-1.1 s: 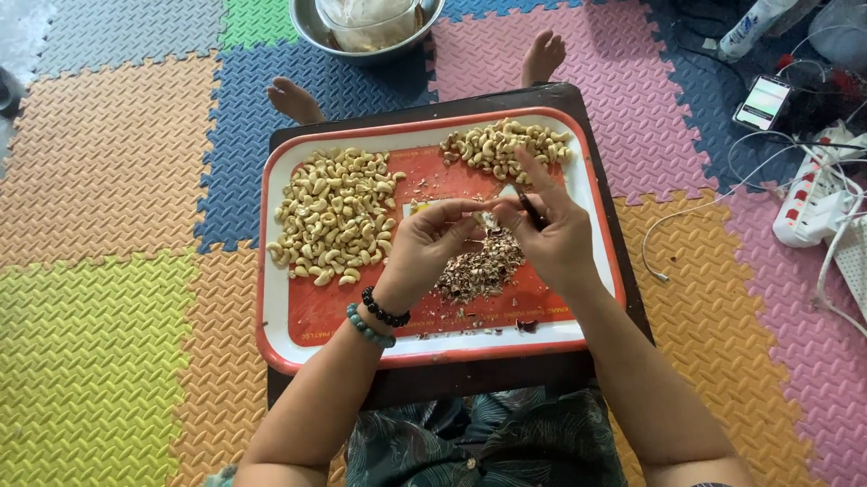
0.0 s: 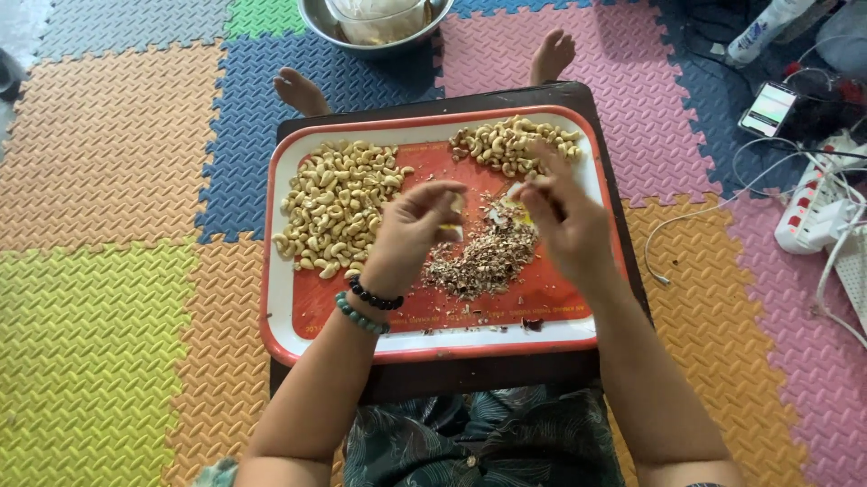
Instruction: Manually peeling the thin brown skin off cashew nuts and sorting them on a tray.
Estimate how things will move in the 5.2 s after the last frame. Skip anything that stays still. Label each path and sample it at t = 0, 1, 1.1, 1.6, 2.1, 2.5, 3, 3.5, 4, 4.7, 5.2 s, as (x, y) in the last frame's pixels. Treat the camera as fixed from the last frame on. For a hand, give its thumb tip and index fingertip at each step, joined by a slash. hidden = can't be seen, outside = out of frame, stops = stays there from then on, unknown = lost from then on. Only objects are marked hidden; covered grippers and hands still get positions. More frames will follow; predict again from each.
small dark-handled knife: (553, 206) (530, 216) (528, 216) (514, 218) (521, 224) (526, 230) stops
cashew nut: (457, 203) (490, 207) (480, 206) (471, 199) (479, 202) stops
left hand: (450, 194)/(461, 186) (484, 217)/(490, 196) (477, 210)/(483, 194) (462, 201)/(473, 186) (474, 207)/(478, 187) (479, 214)/(477, 194) (479, 217)/(476, 195) (476, 217)/(475, 203) (471, 215)/(473, 204) (474, 213)/(471, 209) (475, 213)/(471, 211)
right hand: (518, 191)/(527, 148) (490, 232)/(499, 167) (485, 233)/(500, 166) (509, 215)/(492, 188) (500, 214)/(487, 193) (491, 216)/(486, 192) stops

